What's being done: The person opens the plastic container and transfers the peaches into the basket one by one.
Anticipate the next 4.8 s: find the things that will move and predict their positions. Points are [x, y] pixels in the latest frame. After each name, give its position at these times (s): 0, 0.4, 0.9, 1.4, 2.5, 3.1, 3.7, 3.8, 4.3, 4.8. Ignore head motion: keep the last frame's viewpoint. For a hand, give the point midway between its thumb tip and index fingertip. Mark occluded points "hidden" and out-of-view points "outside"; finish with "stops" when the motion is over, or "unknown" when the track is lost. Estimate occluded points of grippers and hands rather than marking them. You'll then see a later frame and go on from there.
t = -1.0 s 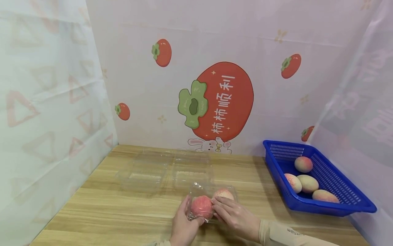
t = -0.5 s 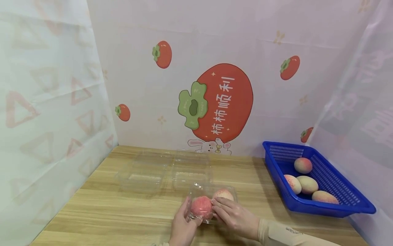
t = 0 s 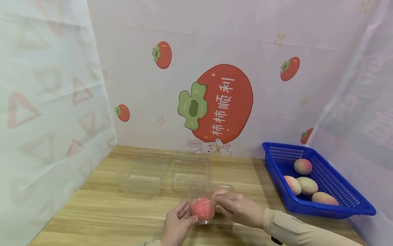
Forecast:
clear plastic clamshell container: [212, 205] [214, 204] [215, 202] [215, 200] [218, 197] stops
right hand: [216, 207] [217, 191] [219, 176] [221, 167] [225, 156] [237, 149] [251, 158] [253, 161] [248, 177] [243, 182]

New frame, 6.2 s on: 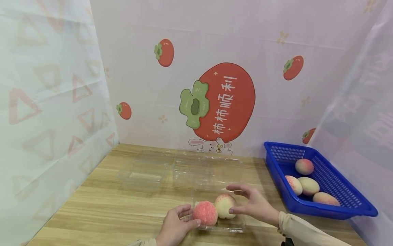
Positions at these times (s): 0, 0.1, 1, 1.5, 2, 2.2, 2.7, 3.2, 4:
pale yellow peach with pink blush: [225, 206] [225, 206] [226, 208] [226, 209] [226, 208] [226, 206] [228, 200] [232, 195] [242, 188]
right hand: [229, 201] [228, 203] [226, 208] [225, 209] [226, 208] [226, 205] [230, 199] [235, 194] [245, 187]

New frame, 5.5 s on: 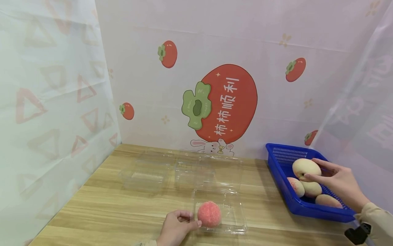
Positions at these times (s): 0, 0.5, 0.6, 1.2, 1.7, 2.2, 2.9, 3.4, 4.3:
pale yellow peach with pink blush: [306, 169] [315, 179] [315, 180] [316, 185] [312, 190] [310, 190] [307, 189] [304, 188] [302, 196]
right hand: [313, 168] [322, 176] [322, 177] [323, 182] [318, 187] [315, 186] [313, 186] [310, 186] [313, 171]

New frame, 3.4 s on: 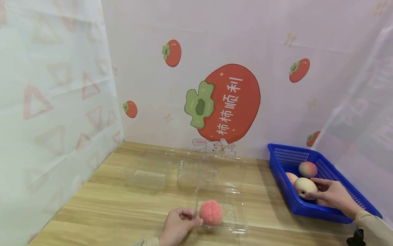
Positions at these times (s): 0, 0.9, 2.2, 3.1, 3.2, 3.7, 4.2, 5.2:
right hand: [311, 187] [315, 172] [222, 202] [215, 208] [214, 209] [213, 211] stops

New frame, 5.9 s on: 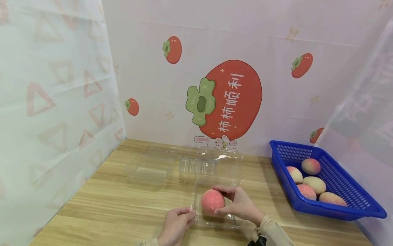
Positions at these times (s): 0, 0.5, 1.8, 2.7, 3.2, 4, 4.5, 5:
pink peach: [213, 202] [216, 198] [237, 188] [254, 182] [262, 179] [278, 175] [289, 172] [299, 169]
right hand: [214, 201] [218, 198] [241, 187] [259, 181] [267, 178] [284, 172] [297, 169] [307, 167]

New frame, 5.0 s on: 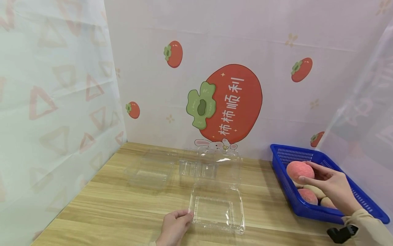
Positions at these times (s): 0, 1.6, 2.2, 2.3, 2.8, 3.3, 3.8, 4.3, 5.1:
pink peach: [300, 173] [313, 174] [311, 179] stops
right hand: [308, 171] [320, 172] [319, 175] [318, 175] [317, 176] [314, 175] [312, 174] [313, 174] [318, 167]

